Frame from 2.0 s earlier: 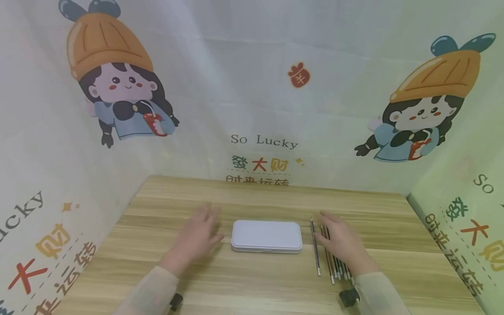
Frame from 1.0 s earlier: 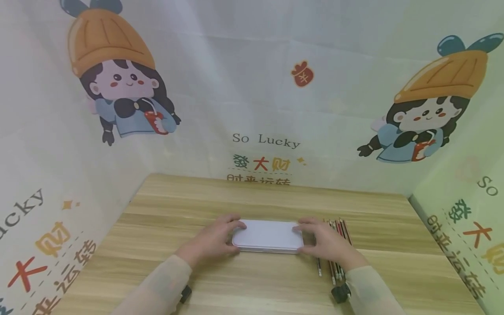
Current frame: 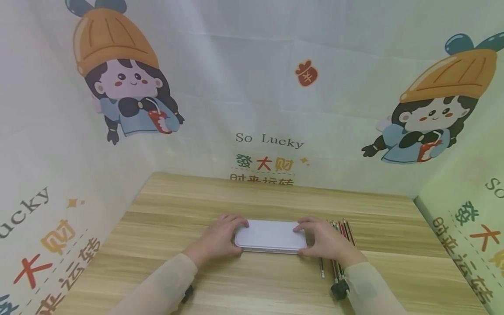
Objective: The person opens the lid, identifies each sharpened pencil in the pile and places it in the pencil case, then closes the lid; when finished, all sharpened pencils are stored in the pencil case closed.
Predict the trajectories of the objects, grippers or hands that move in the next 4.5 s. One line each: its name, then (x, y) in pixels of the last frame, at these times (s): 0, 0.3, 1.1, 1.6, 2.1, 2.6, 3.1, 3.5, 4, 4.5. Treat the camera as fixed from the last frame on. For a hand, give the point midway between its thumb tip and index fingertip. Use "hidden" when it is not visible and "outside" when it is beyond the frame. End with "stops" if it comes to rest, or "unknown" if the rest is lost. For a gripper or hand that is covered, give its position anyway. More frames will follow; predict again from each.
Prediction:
right hand: (288, 235) (287, 235) (287, 235) (287, 235) (288, 234) (288, 233) (288, 233) (288, 229) (288, 221) (291, 212)

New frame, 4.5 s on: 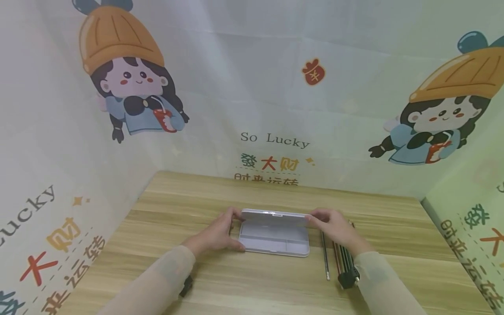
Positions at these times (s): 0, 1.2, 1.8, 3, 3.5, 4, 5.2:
white hinged pencil case: (275, 233) (275, 225) stops
right hand: (296, 212) (298, 202) (296, 203) (315, 211) (331, 219) (343, 227) (340, 233)

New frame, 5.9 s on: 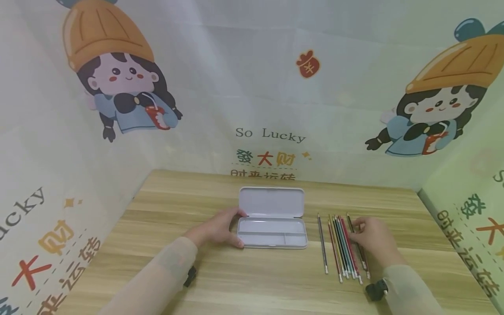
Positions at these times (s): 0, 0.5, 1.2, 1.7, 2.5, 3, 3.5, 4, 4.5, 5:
black sharpened pencil: (358, 245) (354, 233) (332, 229) (311, 228) (292, 226) (278, 227) (271, 229) stops
right hand: (338, 225) (335, 221) (316, 224) (299, 223) (280, 221) (268, 223) (261, 223) (263, 221) (281, 225) (291, 226)

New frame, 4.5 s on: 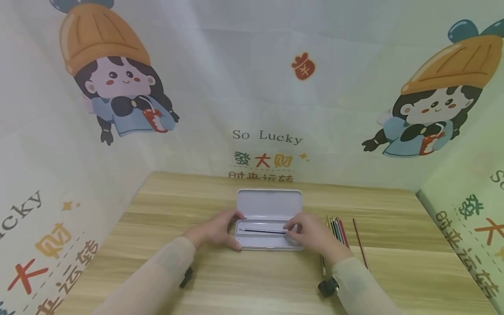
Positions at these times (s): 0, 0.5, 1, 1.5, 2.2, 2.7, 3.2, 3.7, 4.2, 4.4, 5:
teal sharpened pencil: (345, 249) (345, 249) (345, 249) (345, 249) (345, 249) (345, 249) (346, 247) (347, 245) (345, 242) (344, 241) (332, 236)
right hand: (278, 226) (289, 227) (303, 227) (316, 232) (327, 235) (328, 234) (328, 233) (328, 232) (327, 230) (326, 230) (316, 230)

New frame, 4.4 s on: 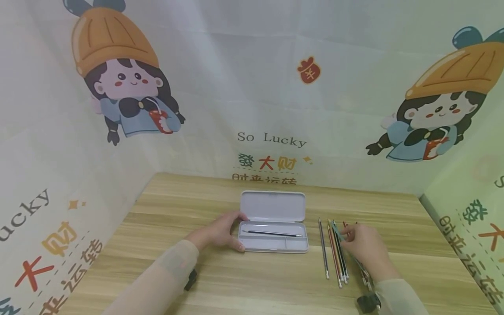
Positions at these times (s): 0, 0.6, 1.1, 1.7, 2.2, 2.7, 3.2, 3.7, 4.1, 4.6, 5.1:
teal sharpened pencil: (347, 244) (335, 239) (323, 237) (300, 234) (284, 232) (276, 231) stops
right hand: (329, 233) (319, 232) (308, 231) (290, 228) (275, 227) (266, 224) (262, 224) (263, 224) (268, 224) (280, 226) (292, 228)

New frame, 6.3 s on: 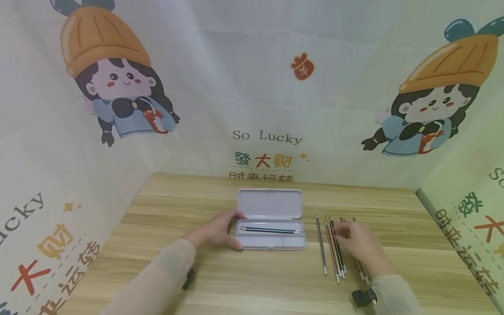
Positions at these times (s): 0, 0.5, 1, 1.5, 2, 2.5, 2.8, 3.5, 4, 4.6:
dark green sharpened pencil: (339, 245) (339, 244) (341, 243) (342, 239) (340, 234) (328, 234) (319, 234) (299, 234) (289, 232) (279, 229)
right hand: (322, 228) (324, 229) (326, 228) (327, 228) (324, 225) (313, 228) (305, 229) (290, 230) (281, 227) (269, 224)

